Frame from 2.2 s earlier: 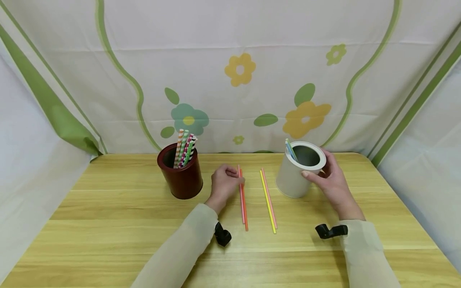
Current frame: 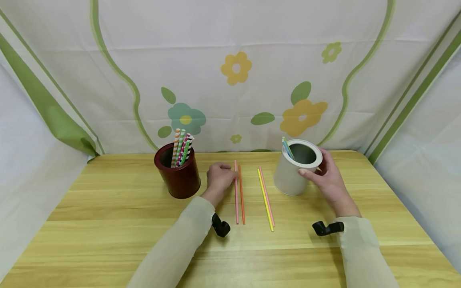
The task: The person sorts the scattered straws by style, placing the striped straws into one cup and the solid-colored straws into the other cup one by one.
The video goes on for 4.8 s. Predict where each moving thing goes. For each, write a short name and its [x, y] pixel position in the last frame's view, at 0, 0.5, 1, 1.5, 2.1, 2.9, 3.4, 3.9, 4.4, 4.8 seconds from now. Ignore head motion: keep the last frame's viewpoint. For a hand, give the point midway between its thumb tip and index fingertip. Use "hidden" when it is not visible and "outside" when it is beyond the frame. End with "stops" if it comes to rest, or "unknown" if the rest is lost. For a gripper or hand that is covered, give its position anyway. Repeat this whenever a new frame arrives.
pink straw: [236, 192] [246, 182] [252, 165] [250, 146] [258, 137] [273, 141] [283, 147] [285, 149] stops
left hand: [235, 172] [242, 161] [242, 152] [238, 136] [245, 127] [264, 133] [279, 142] [283, 146] [288, 150] [288, 150]

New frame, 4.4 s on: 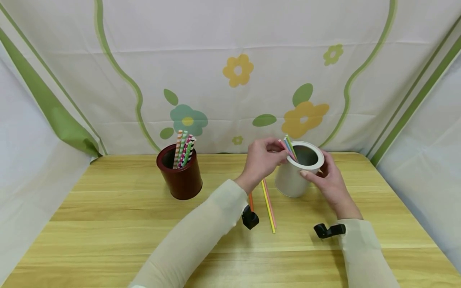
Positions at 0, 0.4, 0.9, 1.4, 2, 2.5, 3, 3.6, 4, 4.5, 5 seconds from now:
left hand: [290, 152] [290, 152] [289, 152] [281, 151] [257, 164] [250, 175] [250, 179] [249, 182] [248, 181] [248, 181] [248, 172]

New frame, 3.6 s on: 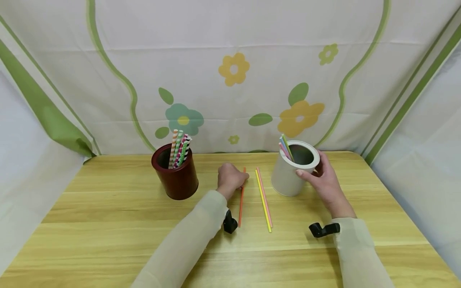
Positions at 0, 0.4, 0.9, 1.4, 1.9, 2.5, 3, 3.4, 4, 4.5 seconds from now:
orange straw: [242, 198] [243, 197] [247, 198] [249, 193] [250, 177] [253, 148] [260, 133] [271, 134] [281, 144] [284, 148]
left hand: [245, 181] [244, 180] [244, 181] [244, 172] [243, 159] [243, 135] [248, 122] [262, 125] [276, 136] [280, 144]

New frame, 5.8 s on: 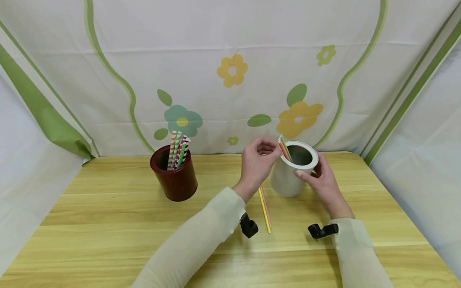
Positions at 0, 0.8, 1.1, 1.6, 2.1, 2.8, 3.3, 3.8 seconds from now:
yellow straw: [263, 203] [263, 203] [263, 203] [262, 202] [263, 202] [254, 199] [253, 200] [248, 199]
left hand: [280, 148] [259, 168] [255, 172] [257, 180] [259, 185] [256, 184] [254, 182] [248, 179]

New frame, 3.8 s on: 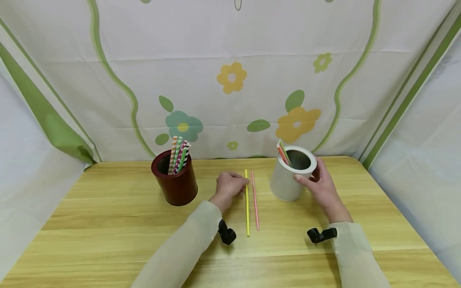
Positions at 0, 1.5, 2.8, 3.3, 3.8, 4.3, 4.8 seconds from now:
yellow straw: [247, 202] [255, 143] [278, 154] [281, 156] [282, 157] stops
left hand: [247, 183] [241, 130] [275, 151] [279, 155] stops

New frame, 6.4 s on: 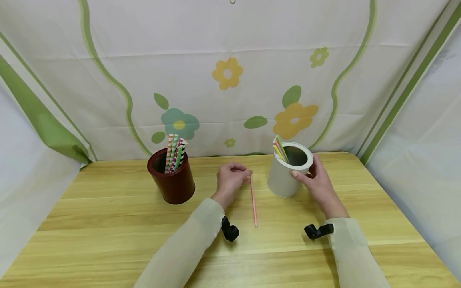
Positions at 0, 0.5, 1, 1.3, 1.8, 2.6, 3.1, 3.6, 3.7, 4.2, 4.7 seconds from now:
pink straw: [253, 198] [253, 198] [249, 198] [248, 198] [249, 198] [249, 179] [245, 167] [245, 149] [245, 146] [250, 134] [263, 135]
left hand: [249, 171] [252, 178] [252, 182] [252, 183] [251, 179] [242, 159] [237, 147] [235, 132] [235, 130] [236, 120] [249, 124]

